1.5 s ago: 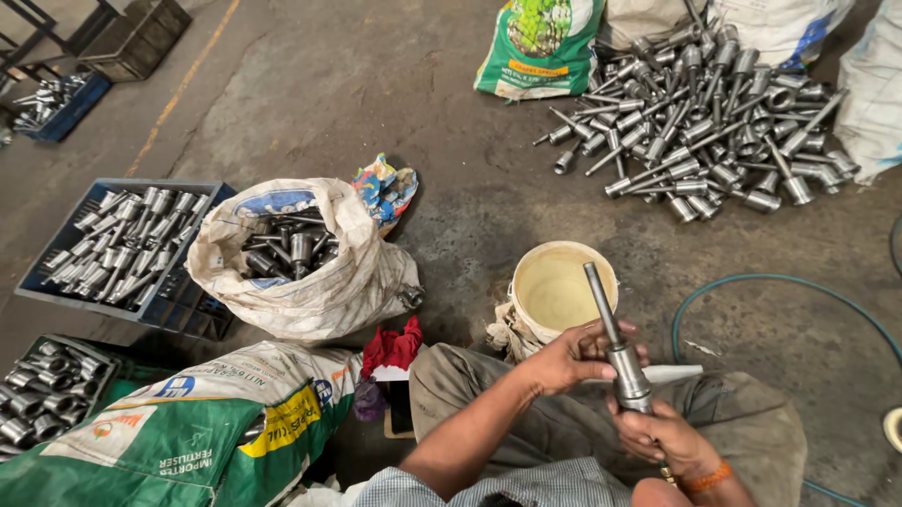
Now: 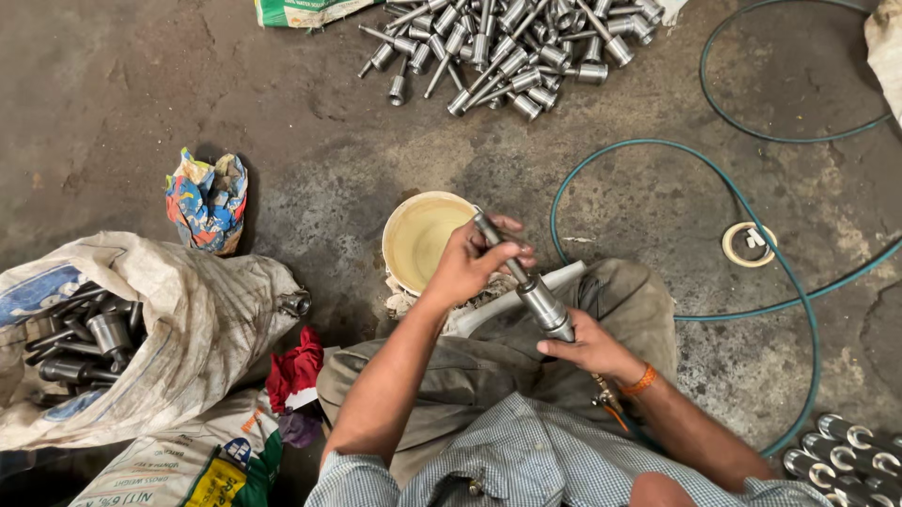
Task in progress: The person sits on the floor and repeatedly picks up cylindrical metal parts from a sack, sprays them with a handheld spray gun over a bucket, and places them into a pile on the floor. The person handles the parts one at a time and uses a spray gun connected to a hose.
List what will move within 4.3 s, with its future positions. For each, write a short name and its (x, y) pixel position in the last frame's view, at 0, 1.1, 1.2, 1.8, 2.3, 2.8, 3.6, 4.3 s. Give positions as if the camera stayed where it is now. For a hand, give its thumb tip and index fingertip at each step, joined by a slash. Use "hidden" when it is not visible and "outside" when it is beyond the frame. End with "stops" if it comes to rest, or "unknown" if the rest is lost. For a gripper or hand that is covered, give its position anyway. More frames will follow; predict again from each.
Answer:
metal spray gun with orange valve: (564, 335) (593, 262) (595, 249) (594, 257) (610, 252) (597, 273) (555, 288) (536, 369)
teal hose: (655, 142) (650, 126) (643, 131) (572, 182) (538, 231) (533, 239) (619, 178) (650, 183)
cylindrical metal part with stem: hidden hidden hidden hidden outside outside (162, 490) (470, 342)
left hand: (516, 246)/(511, 235) (579, 201)/(585, 178) (598, 304)/(602, 276) (576, 288)/(570, 306) (521, 391)/(512, 356) outside (230, 449)/(213, 447) (504, 352)/(515, 318)
right hand: (540, 348)/(548, 333) (581, 264)/(587, 279) (584, 256)/(586, 273) (575, 252)/(580, 261) (596, 231)/(604, 252) (584, 242)/(595, 261) (532, 309)/(541, 311) (527, 396)/(517, 377)

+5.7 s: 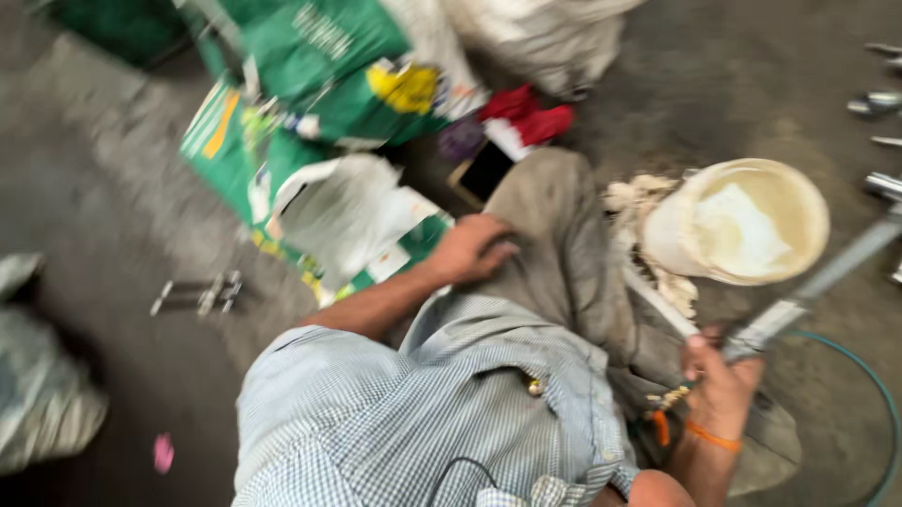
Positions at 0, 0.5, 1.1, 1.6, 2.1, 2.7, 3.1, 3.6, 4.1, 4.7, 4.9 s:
metal spray gun with orange valve: (736, 348) (738, 357) (700, 416) (707, 382) (713, 381) (786, 387) (773, 409) (689, 364) (693, 314) (703, 307) (707, 305)
teal hose: (832, 345) (827, 502) outside outside outside outside outside outside outside outside outside
cylindrical metal part with stem: (810, 289) (783, 326) outside (826, 317) (842, 324) outside outside (766, 292) (740, 239) (738, 228) (740, 227)
slack green sack with white lining: (324, 211) (335, 216) (377, 205) (377, 205) (377, 205) hidden hidden hidden hidden hidden hidden
left hand: (505, 253)/(506, 233) (232, 92)/(240, 115) (799, 405)/outside (849, 388)/(858, 332) (868, 367)/outside (667, 421)/(686, 408) (733, 361)/(738, 361) (739, 341)/(724, 368) (724, 293)/(729, 332) (730, 275)/(734, 319) (730, 274)/(734, 319)
right hand: (694, 341)/(710, 336) (715, 347)/(721, 350) (721, 376)/(728, 371) (681, 363)/(700, 358) (701, 364)/(699, 361) (774, 356)/(755, 376) (751, 387)/(742, 394) (660, 385)/(696, 375) (641, 352)/(696, 309) (658, 339)/(707, 307) (675, 334)/(714, 307)

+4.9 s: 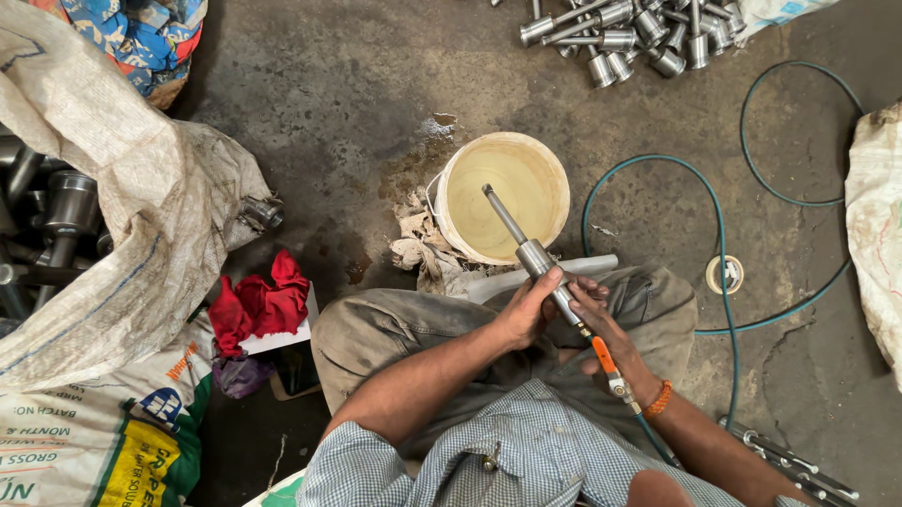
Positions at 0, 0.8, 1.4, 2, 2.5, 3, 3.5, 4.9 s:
metal spray gun with orange valve: (568, 307) (601, 273) (590, 240) (568, 223) (562, 220) (587, 258) (575, 284) (596, 330)
teal hose: (654, 156) (645, 166) (640, 165) (642, 154) (638, 152) (699, 161) (752, 199) (722, 185)
cylindrical metal part with stem: (523, 242) (535, 227) (524, 207) (513, 198) (509, 195) (528, 211) (529, 204) (597, 252)
left hand: (554, 268)/(589, 285) (558, 266)/(588, 263) (554, 268)/(573, 241) (555, 267)/(575, 243) (551, 262)/(571, 237) (527, 230)/(568, 233) (547, 218)/(564, 234) (646, 246)/(646, 238)
right hand: (582, 370)/(572, 301) (671, 293)/(606, 260) (669, 250)/(591, 237) (636, 223)/(574, 218) (628, 218)/(567, 213) (661, 290)/(603, 244) (623, 350)/(647, 333) (572, 330)/(575, 329)

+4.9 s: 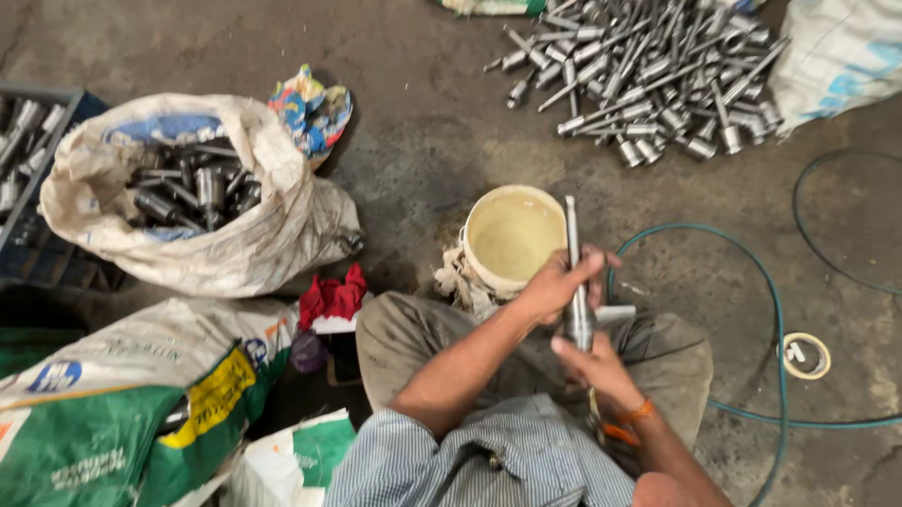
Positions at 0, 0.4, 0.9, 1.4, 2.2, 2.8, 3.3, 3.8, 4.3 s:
metal spray gun with orange valve: (584, 352) (573, 361) (572, 354) (569, 331) (603, 323) (611, 307) (613, 308) (629, 298) (636, 304)
teal hose: (691, 227) (689, 215) (721, 218) (704, 225) (734, 225) (732, 216) (703, 217) (604, 264) (603, 264)
cylindrical metal part with stem: (575, 275) (563, 285) (555, 285) (553, 264) (602, 257) (644, 63) hidden hidden hidden
slack green sack with white lining: (289, 462) (289, 462) (289, 462) (289, 462) hidden hidden hidden outside outside
left hand: (601, 262)/(613, 263) (581, 297)/(598, 270) (574, 304)/(595, 261) (585, 286)/(576, 229) (625, 277)/(614, 248) (663, 84)/(621, 44) (469, 259)/(466, 244) (327, 489)/(320, 501) outside
right hand: (559, 347)/(567, 352) (567, 359)/(556, 355) (561, 358)/(553, 348) (551, 327)/(562, 320) (584, 327)/(590, 309) (593, 317)/(600, 317) (593, 318)/(602, 323) (611, 304)/(622, 312) (612, 305)/(623, 312)

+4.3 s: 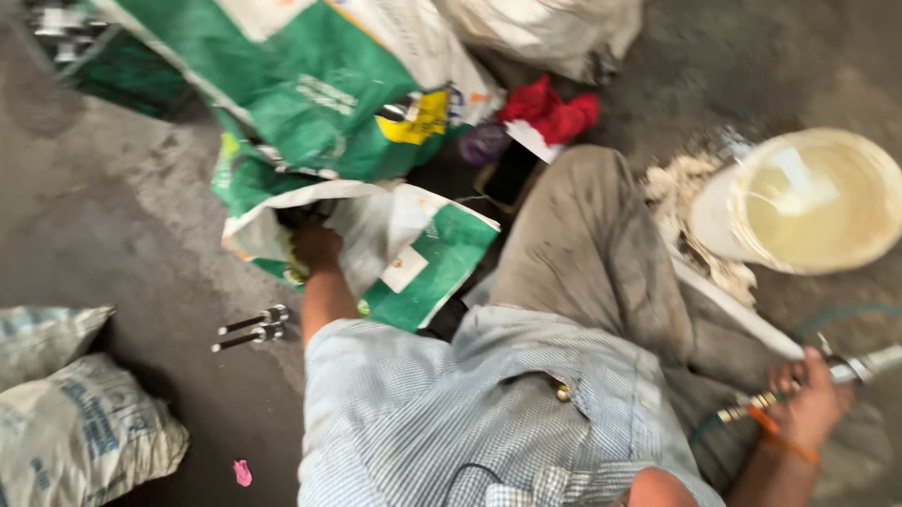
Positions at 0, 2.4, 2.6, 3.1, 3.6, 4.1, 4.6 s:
metal spray gun with orange valve: (841, 373) (684, 278) (697, 272) (699, 269) (607, 46) outside outside
teal hose: (853, 310) outside outside (878, 286) (884, 212) (865, 181) (870, 197)
slack green sack with white lining: (359, 246) (306, 208) stops
full green and white fertiliser sack: (338, 85) (381, 3) outside (335, 4) outside outside outside
left hand: (329, 226)/(310, 220) outside outside outside unknown
right hand: (808, 351)/(814, 367) (656, 283)/(670, 303) (664, 278)/(676, 297) (665, 275)/(674, 278) (571, 63)/(604, 27) outside outside

